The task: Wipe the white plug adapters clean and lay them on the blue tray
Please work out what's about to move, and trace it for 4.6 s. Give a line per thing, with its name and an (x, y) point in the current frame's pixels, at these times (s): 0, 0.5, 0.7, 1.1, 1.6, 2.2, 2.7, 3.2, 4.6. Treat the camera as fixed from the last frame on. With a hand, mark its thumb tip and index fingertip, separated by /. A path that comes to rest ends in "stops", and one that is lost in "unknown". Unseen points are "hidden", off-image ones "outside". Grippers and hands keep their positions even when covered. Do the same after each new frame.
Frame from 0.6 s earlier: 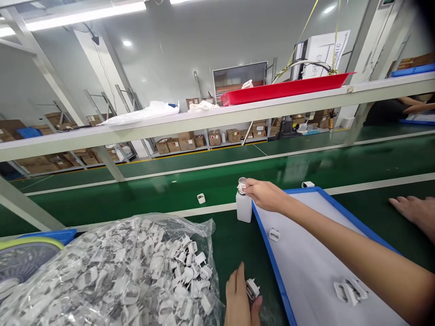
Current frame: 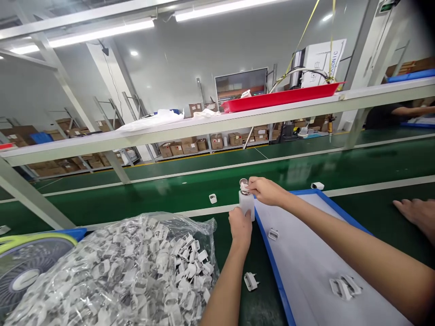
folded white wiping cloth: (245, 187) (246, 188) (245, 186) (245, 184) (251, 182) (250, 179) (251, 180) hidden (254, 180)
left hand: (251, 212)/(244, 208) (250, 231)/(249, 223) (261, 283)/(267, 266) (250, 270)/(258, 248) (245, 213)/(251, 189) (245, 213)/(251, 191) (244, 213)/(251, 191) stops
right hand: (245, 196)/(246, 192) (247, 197)/(248, 192) (248, 197)/(248, 192) (248, 191)/(249, 187) (251, 185)/(253, 182) (250, 182)/(252, 179) (252, 181)/(254, 179) unknown

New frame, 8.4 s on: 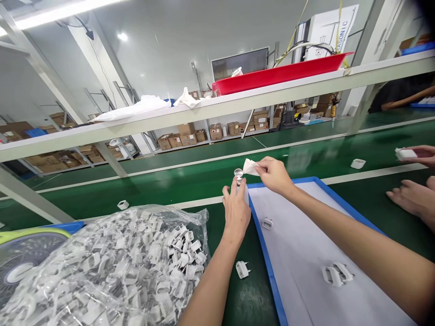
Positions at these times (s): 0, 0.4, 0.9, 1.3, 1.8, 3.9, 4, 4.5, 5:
folded white wiping cloth: (250, 167) (248, 167) (247, 167) (250, 167) (250, 171) (297, 188) (290, 187) (265, 190) (252, 172)
crumpled white cloth: (186, 100) (186, 100) (186, 100) (186, 100) (218, 217) (191, 98) (188, 100) stops
left hand: (235, 203)/(245, 179) (236, 204)/(245, 180) (236, 205)/(245, 180) (241, 194)/(234, 173) (244, 181)/(243, 174) (187, 83)/(186, 80) (192, 113)/(203, 112) (233, 205)/(244, 178) (235, 201)/(244, 179)
right hand: (251, 166)/(254, 166) (248, 167)/(252, 167) (248, 166)/(251, 166) (251, 167)/(254, 167) (249, 169)/(252, 166) (289, 191)/(283, 187) (285, 186)/(278, 184) (262, 180)/(262, 181) (248, 169)/(253, 170)

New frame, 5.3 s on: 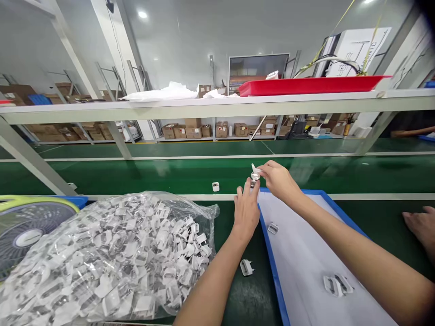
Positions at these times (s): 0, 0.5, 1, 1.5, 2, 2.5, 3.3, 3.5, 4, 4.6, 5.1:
right hand: (255, 175)/(256, 171) (252, 184)/(251, 178) (252, 185)/(252, 180) (253, 185)/(252, 178) (254, 183)/(254, 177) (254, 182)/(253, 176) (256, 179)/(256, 175) (257, 176)/(258, 174) (255, 178)/(255, 176) (253, 173)/(255, 170) (253, 181)/(254, 177)

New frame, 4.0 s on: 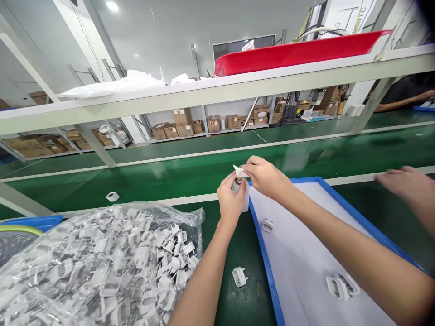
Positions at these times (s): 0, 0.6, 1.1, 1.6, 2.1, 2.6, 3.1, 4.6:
folded white wiping cloth: (241, 172) (239, 169) (240, 175) (240, 175) (238, 177) (242, 179) (250, 180) (258, 208)
white pump bottle with metal cap: (243, 196) (243, 197) (242, 198) (241, 200) (241, 201) (242, 197) (242, 193) (243, 208)
left hand: (245, 181)/(244, 172) (246, 182)/(245, 180) (246, 182)/(245, 178) (247, 181)/(244, 182) (245, 186)/(242, 182) (248, 188)/(244, 182) (250, 190)/(247, 181) (255, 211)/(253, 202)
right hand: (243, 175)/(243, 172) (240, 169)/(243, 166) (241, 178)/(243, 174) (238, 179)/(242, 175) (236, 183)/(242, 185) (239, 184)/(244, 185) (247, 182)/(249, 178) (251, 208)/(258, 217)

